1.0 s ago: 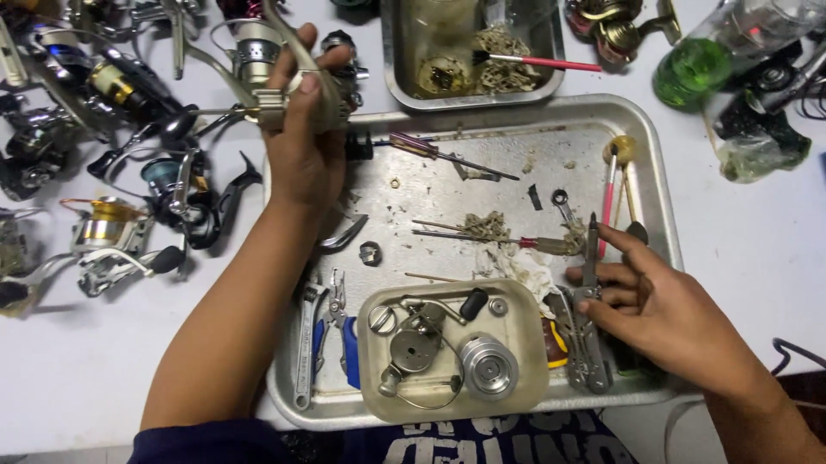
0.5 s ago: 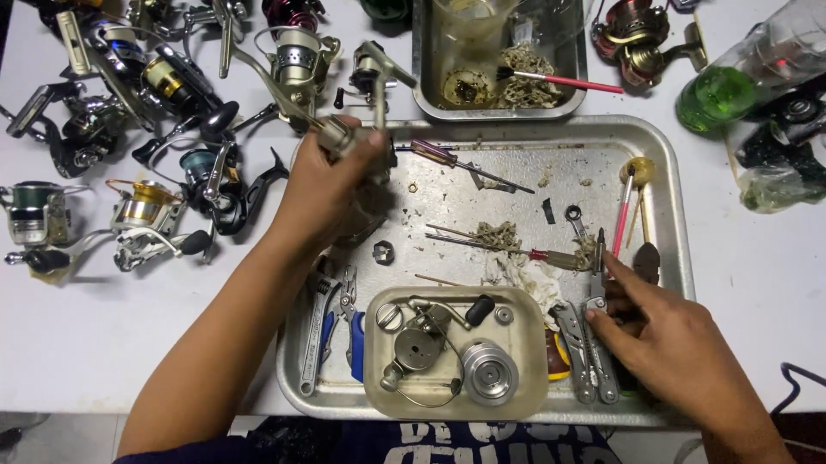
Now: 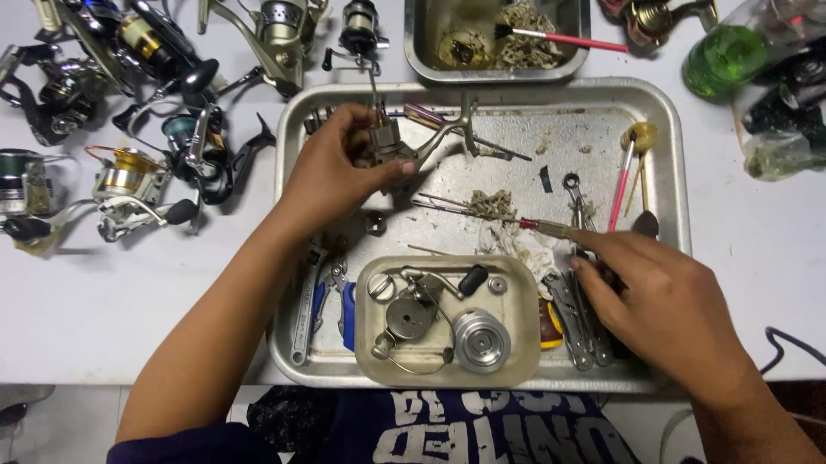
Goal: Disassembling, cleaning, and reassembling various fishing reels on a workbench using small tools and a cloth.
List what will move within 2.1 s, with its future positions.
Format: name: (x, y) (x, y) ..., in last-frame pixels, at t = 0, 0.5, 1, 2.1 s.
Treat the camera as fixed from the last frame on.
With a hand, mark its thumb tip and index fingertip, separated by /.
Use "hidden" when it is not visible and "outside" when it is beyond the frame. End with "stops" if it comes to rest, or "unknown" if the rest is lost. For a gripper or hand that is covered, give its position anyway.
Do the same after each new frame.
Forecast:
silver-grey fishing reel body: (400, 152) (422, 162) (437, 157) (437, 157)
stained white cloth scrap: (533, 251) (526, 250) (565, 169) (459, 122)
left hand: (412, 172)/(379, 129) (430, 167)/(401, 109) (370, 80)/(447, 63) (450, 58)/(463, 97)
right hand: (575, 266)/(569, 235) (538, 278)/(536, 260) (585, 206)/(591, 202) (540, 154)/(548, 114)

